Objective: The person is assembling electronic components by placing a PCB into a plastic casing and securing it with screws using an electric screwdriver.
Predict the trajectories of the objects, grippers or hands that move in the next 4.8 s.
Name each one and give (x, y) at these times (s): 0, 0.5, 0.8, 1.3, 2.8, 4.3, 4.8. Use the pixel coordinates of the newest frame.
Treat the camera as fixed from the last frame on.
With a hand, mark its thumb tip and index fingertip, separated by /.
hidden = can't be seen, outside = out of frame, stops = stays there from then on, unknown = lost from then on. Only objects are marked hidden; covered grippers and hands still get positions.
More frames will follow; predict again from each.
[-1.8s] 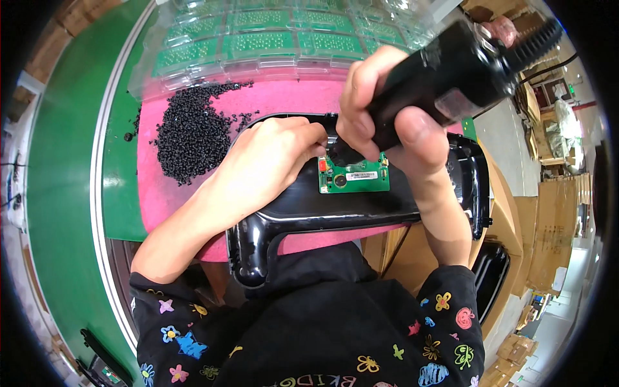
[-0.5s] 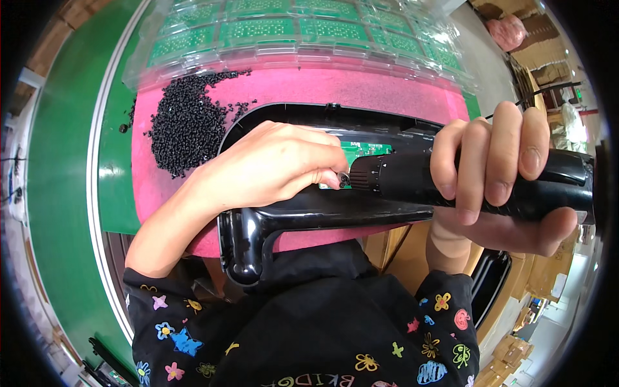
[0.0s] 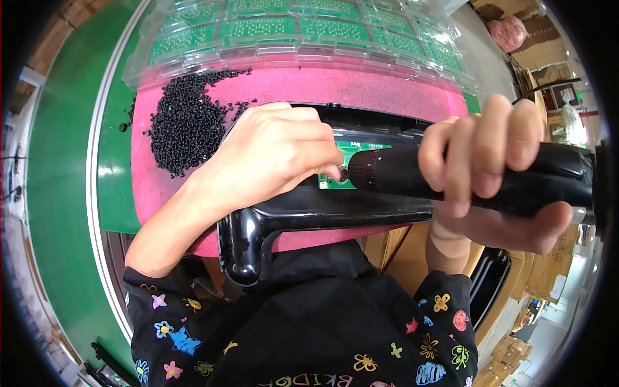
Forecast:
black electric screwdriver: (474, 176) (452, 182) (449, 193) (442, 180) (491, 172) (425, 91) (425, 91)
black plastic casing with circuit board: (343, 192) (343, 192) (343, 192) (343, 192) (343, 192) (63, 113) (51, 150)
left hand: (330, 174)/(325, 161) (327, 141)/(306, 139) (331, 149)/(313, 141) (321, 162)/(318, 145) (303, 187)/(326, 138) (43, 180)/(38, 170) (42, 187)/(39, 187)
right hand: (562, 244)/(517, 153) (478, 279)/(426, 168) (458, 297)/(414, 184) (437, 308)/(381, 171) (522, 186)/(472, 141) (575, 205)/(587, 189) (509, 211)/(510, 210)

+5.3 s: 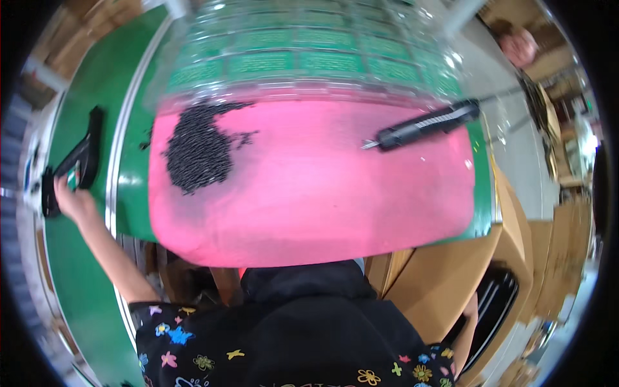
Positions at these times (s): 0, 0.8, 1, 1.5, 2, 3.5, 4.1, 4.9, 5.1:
black plastic casing with circuit board: (70, 174) (96, 227) stops
black plastic casing: (491, 305) (433, 228) (393, 213) (350, 200) (350, 201) (334, 191) stops
green circuit board: hidden hidden outside outside outside (342, 211) (335, 187) (317, 182) (327, 185)
left hand: (73, 170)/(65, 166) (330, 177)/(339, 143) (330, 173)/(334, 138) (298, 159)/(303, 142) (302, 161)/(304, 149) (291, 220)/(318, 172) (295, 209)/(305, 167) (281, 205)/(290, 162) (290, 208)/(298, 165)
right hand: (459, 294)/(459, 291) (373, 264)/(376, 260) (324, 269)/(333, 259) (390, 10)/(390, 4) (383, 2)/outside (379, 238)/(394, 202) (369, 209)/(373, 173) (354, 203)/(356, 168) (363, 206)/(366, 171)

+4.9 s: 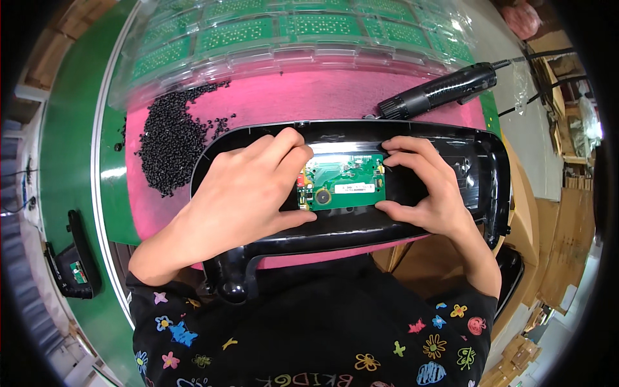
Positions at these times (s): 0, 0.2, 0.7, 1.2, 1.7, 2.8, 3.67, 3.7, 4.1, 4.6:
black electric screwdriver: (437, 92) (437, 92) (437, 92) (433, 87) (425, 45) (394, 148) (413, 149) (413, 149) (446, 132) (445, 118)
green circuit board: (341, 181) (354, 184) (353, 182) (329, 166) stops
left hand: (297, 213)/(305, 158) (310, 216)/(317, 162) (312, 213)/(314, 153) (232, 125)/(240, 102) (229, 111)/(230, 102) (279, 159)/(284, 142) (294, 182)/(295, 158) (295, 185)/(296, 161) (288, 175)/(287, 161) (296, 185)/(298, 170)
right hand: (385, 202)/(390, 161) (396, 205)/(402, 164) (411, 190)/(423, 143) (447, 68)/(449, 53) (412, 23)/(411, 12) (550, 212)/(513, 113) (534, 184)/(486, 100) (529, 178)/(480, 96) (474, 128)/(455, 92) (432, 109)/(425, 89)

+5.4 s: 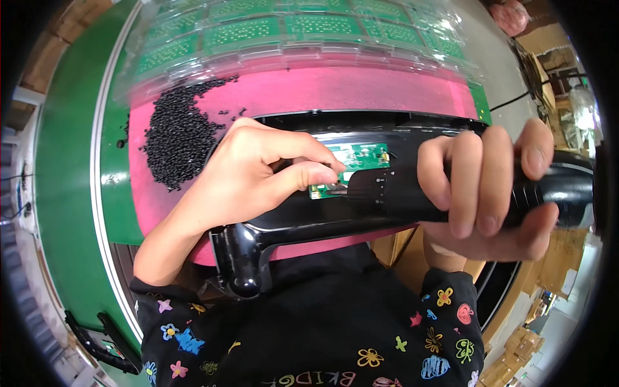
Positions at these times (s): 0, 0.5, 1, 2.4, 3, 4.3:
black electric screwdriver: (469, 192) (474, 216) (459, 220) (431, 98) (449, 207) (430, 201)
left hand: (328, 175)/(331, 170) (320, 164)/(327, 161) (320, 179)/(317, 164) (300, 141)/(287, 134) (312, 168)/(311, 153) (312, 172)/(314, 161)
right hand: (552, 233)/(541, 163) (545, 313)/(573, 229) (526, 332)/(562, 227) (334, 129)/(346, 83) (542, 276)/(545, 182) (340, 241)/(366, 171)

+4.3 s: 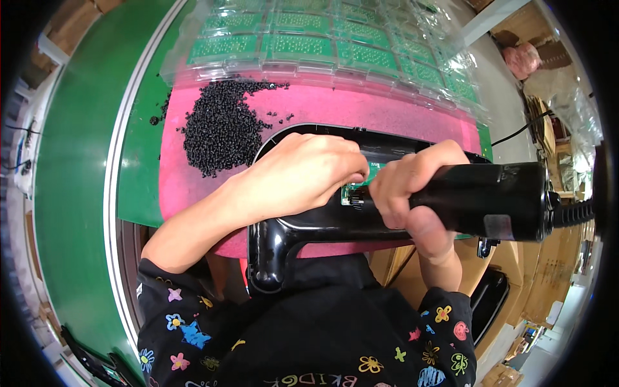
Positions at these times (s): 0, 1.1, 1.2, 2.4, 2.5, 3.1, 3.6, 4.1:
black electric screwdriver: (457, 198) (488, 224) (497, 212) (493, 207) (493, 206) (441, 110) stops
black plastic casing: (368, 208) (368, 208) (368, 208) (368, 208) (368, 208) (374, 208) (288, 93) (69, 163)
green circuit board: (363, 184) (363, 184) (363, 184) (363, 184) (363, 184) (374, 205) (237, 114) (63, 177)
left hand: (352, 181)/(354, 172) (355, 208)/(367, 187) (350, 207)/(367, 183) (346, 183)/(361, 174) (343, 154)/(358, 145) (327, 162)/(310, 157) (120, 169)/(105, 155) (63, 227)/(68, 209)
right hand: (407, 213)/(418, 172) (538, 251)/(531, 201) (521, 218)/(510, 179) (486, 202)/(479, 169) (485, 201)/(477, 169) (524, 163)/(509, 127) (550, 257)/(555, 245) (531, 213)/(530, 216)

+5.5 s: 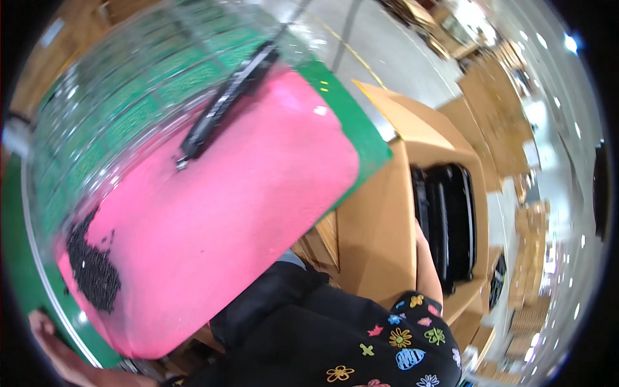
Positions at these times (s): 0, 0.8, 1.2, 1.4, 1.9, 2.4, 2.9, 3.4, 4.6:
black plastic casing: (447, 223) (466, 207) (315, 195) (218, 215) (168, 257) (167, 255) (168, 249) stops
green circuit board: hidden (43, 109) (43, 109) (43, 109) (43, 109) (47, 102) (58, 179) (106, 256) (146, 246)
right hand: (403, 211)/(398, 213) (501, 143)/(483, 148) (286, 251)/(289, 249) (214, 308)/(212, 296) (66, 116)/(62, 104) (57, 106)/(61, 89) (75, 123)/(61, 129) (148, 187)/(129, 179) (208, 225)/(179, 199)

